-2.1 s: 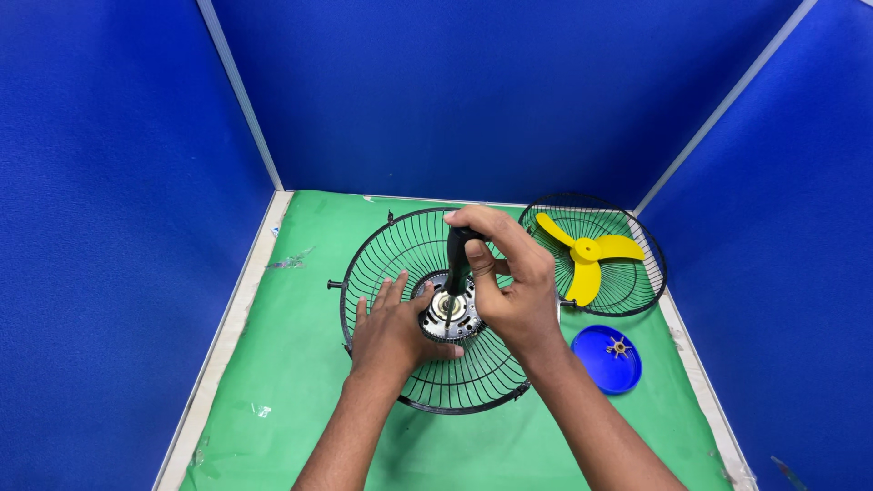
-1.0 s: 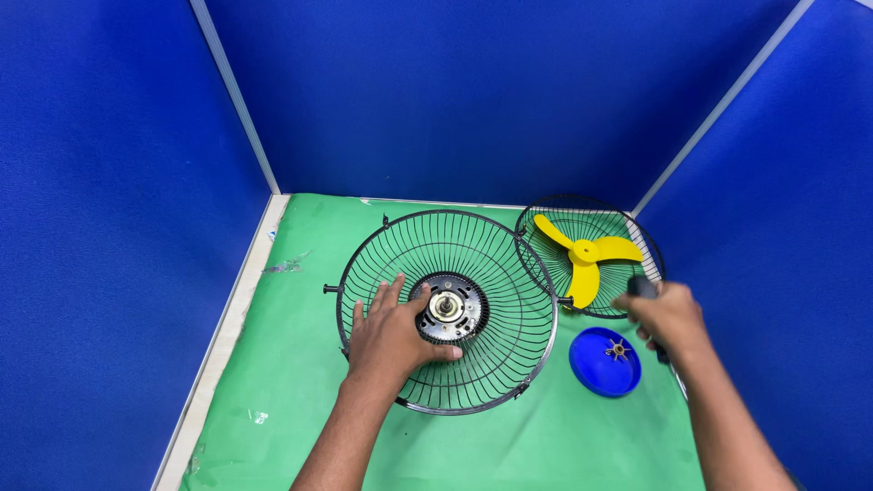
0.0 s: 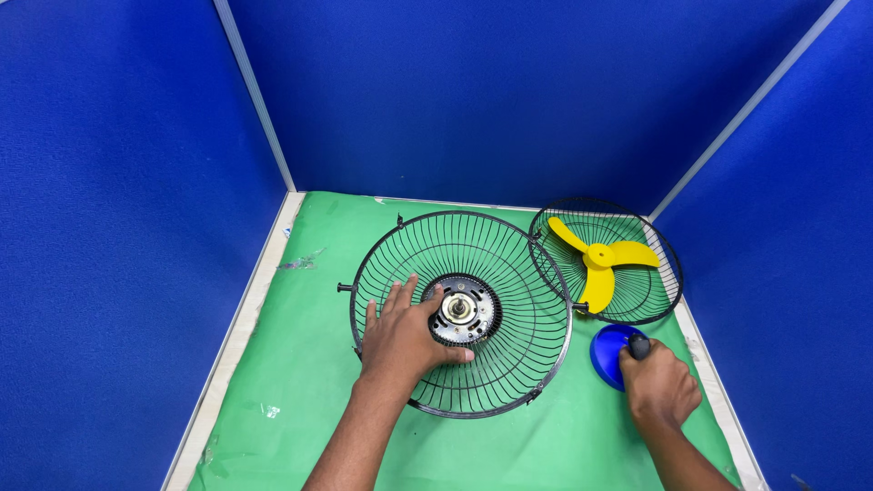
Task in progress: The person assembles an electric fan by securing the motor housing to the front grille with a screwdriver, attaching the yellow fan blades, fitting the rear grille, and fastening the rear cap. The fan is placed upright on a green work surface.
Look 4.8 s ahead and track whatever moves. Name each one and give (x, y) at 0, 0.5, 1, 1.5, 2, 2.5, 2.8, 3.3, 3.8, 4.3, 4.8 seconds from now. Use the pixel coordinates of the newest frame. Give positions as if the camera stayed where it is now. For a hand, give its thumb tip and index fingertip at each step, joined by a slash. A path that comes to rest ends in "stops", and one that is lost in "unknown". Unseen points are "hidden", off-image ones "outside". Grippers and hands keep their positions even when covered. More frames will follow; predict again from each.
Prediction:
black-handled screwdriver: (641, 351) (657, 356) (629, 345) (629, 345) (634, 306) (486, 269) (483, 272) (496, 255) (496, 278) (493, 279) (532, 287)
small metal screw: hidden hidden hidden hidden hidden (452, 275) (454, 283) (440, 299) stops
left hand: (475, 372)/(440, 294) (474, 371)/(439, 293) (474, 372)/(439, 295) (473, 373)/(424, 280) (475, 356)/(423, 277) (450, 266)/(452, 261) (447, 282)/(451, 272) (436, 298)/(433, 294) (438, 308)/(437, 303) (439, 306)/(430, 301) (440, 306)/(433, 289)
right hand: (622, 351)/(643, 348) (634, 356)/(653, 350) (609, 345)/(627, 338) (611, 347)/(627, 341) (602, 308)/(618, 311) (456, 285)/(460, 277) (455, 288)/(463, 278) (460, 268)/(477, 251) (478, 294)/(480, 272) (478, 296)/(478, 274) (496, 218)/(506, 211)

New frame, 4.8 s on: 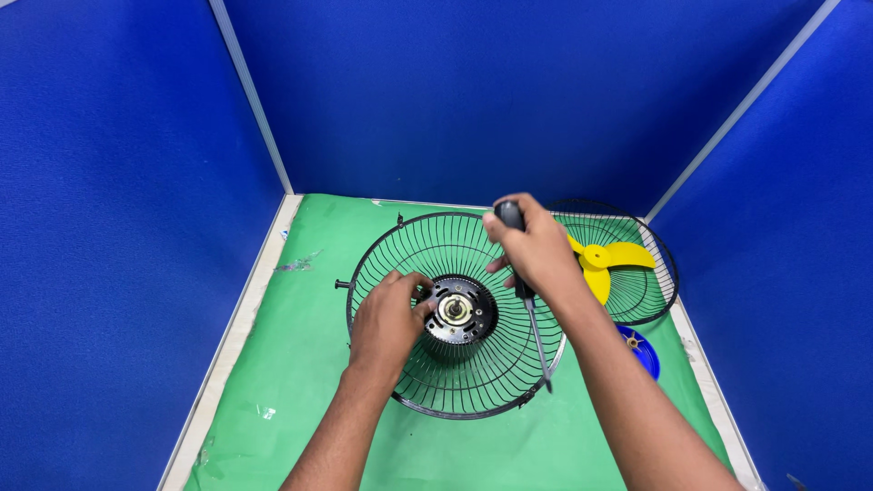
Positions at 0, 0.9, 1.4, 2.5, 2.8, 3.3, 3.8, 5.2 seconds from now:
black-handled screwdriver: (524, 286) (475, 242) (434, 245) (430, 242) (429, 242) (440, 247) (439, 244) (433, 240)
left hand: (434, 306)/(427, 289) (437, 311)/(426, 297) stops
right hand: (488, 218)/(498, 212) (482, 194)/(501, 172) (415, 210)/(413, 179) (410, 200)/(415, 175) (415, 207)/(410, 173) (426, 196)/(429, 179) (439, 195)/(431, 163) (431, 195)/(426, 164)

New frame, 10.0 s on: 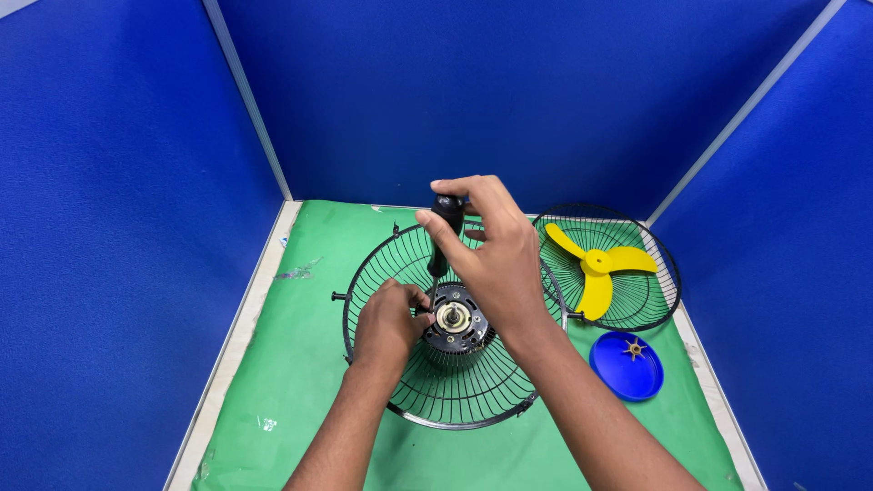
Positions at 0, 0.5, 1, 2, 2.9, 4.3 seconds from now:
black-handled screwdriver: (441, 254) (425, 260) (431, 257) (639, 278) (536, 366) (544, 374)
yellow three-blade propeller: (596, 263) (596, 263) (596, 263) (596, 263) (596, 263) (469, 282)
left hand: (431, 323)/(421, 311) (433, 331)/(422, 307) (434, 331)/(422, 306) (431, 333)/(423, 305) (431, 333)/(421, 305) (352, 242)/(372, 238)
right hand: (423, 218)/(434, 186) (416, 227)/(411, 191) (410, 224)/(439, 192) (683, 199)/(667, 191) (512, 327)/(521, 302) (522, 308)/(518, 297)

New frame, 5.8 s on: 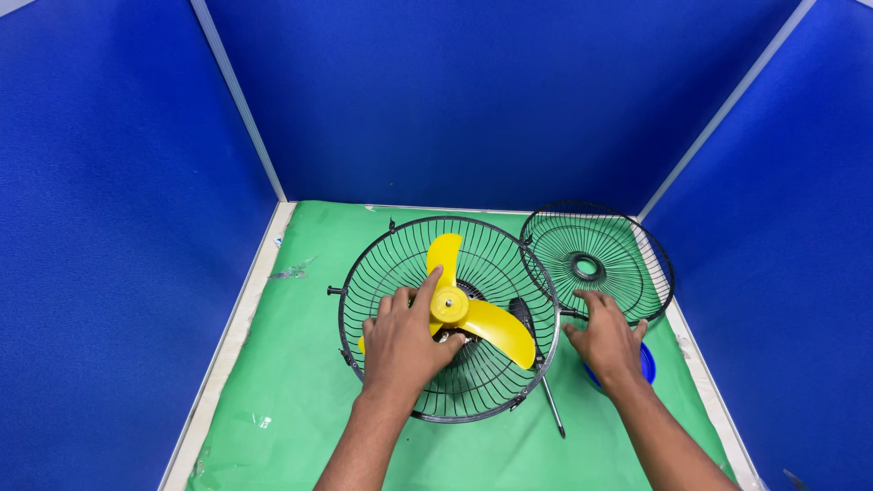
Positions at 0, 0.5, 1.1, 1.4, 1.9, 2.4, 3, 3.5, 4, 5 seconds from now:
black wire grille with center ring: (593, 265) (603, 254) (630, 145) (546, 148) (466, 291) (471, 312) (460, 306) stops
left hand: (460, 346)/(435, 268) (455, 302)/(410, 252) (367, 262)/(346, 244) (333, 233)/(341, 218) (340, 291)/(342, 309) (351, 312)/(338, 322) (353, 266)/(336, 271) (404, 278)/(356, 266) (412, 281)/(357, 265) (415, 278)/(359, 261)
right hand: (565, 327)/(580, 294) (601, 293)/(600, 290) (716, 205)/(713, 199) (674, 194)/(669, 180) (584, 293)/(564, 299) (591, 313)/(585, 322) (575, 304)/(572, 285) (559, 270)/(548, 259) (521, 243)/(545, 238) (511, 256)/(549, 268)

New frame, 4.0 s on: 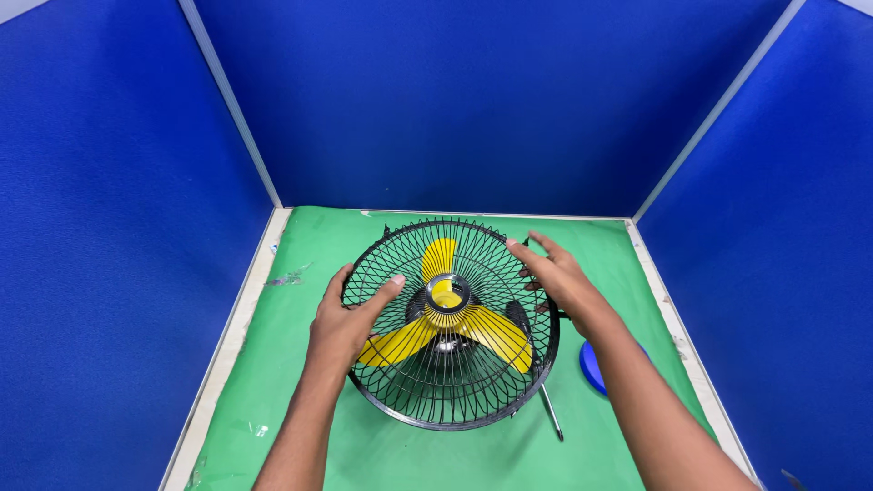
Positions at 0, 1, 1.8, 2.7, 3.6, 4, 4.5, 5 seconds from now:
left hand: (400, 284)/(346, 269) (404, 281)/(348, 266) (397, 219)/(370, 203) (353, 213)/(359, 226) (317, 288)/(337, 281) (341, 278)/(353, 264) (336, 286)/(335, 269) (337, 285)/(343, 263)
right hand: (509, 243)/(534, 238) (499, 257)/(538, 267) (412, 295)/(446, 242) (415, 293)/(449, 242) (446, 270)/(479, 247) (452, 279)/(444, 236) (376, 316)/(402, 271) (377, 312)/(395, 269)

